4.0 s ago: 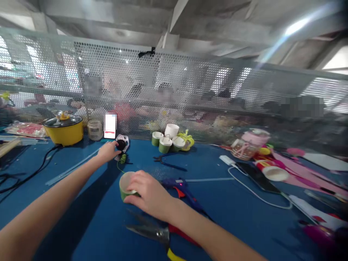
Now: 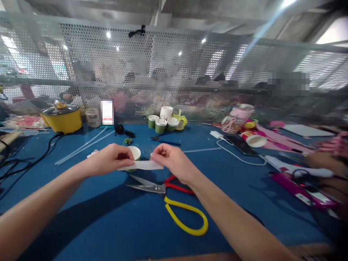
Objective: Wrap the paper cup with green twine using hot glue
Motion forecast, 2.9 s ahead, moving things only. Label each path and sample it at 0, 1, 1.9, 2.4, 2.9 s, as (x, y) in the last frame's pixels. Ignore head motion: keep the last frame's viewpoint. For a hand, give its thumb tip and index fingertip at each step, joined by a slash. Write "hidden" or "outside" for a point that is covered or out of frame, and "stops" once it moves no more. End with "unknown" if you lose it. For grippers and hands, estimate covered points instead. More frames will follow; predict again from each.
green paper cup: (133, 156) (133, 156) (133, 156) (133, 156) (142, 164)
flat white strip: (143, 165) (144, 178) (128, 173) (125, 164) (140, 162)
left hand: (136, 163)/(131, 167) (135, 172)/(132, 177) (120, 171)/(118, 175) (117, 160)/(114, 166) (130, 158)/(137, 159)
right hand: (149, 155)/(153, 157) (155, 166)/(154, 163) (143, 166)/(143, 170) (138, 162)/(136, 162) (149, 162)/(149, 163)

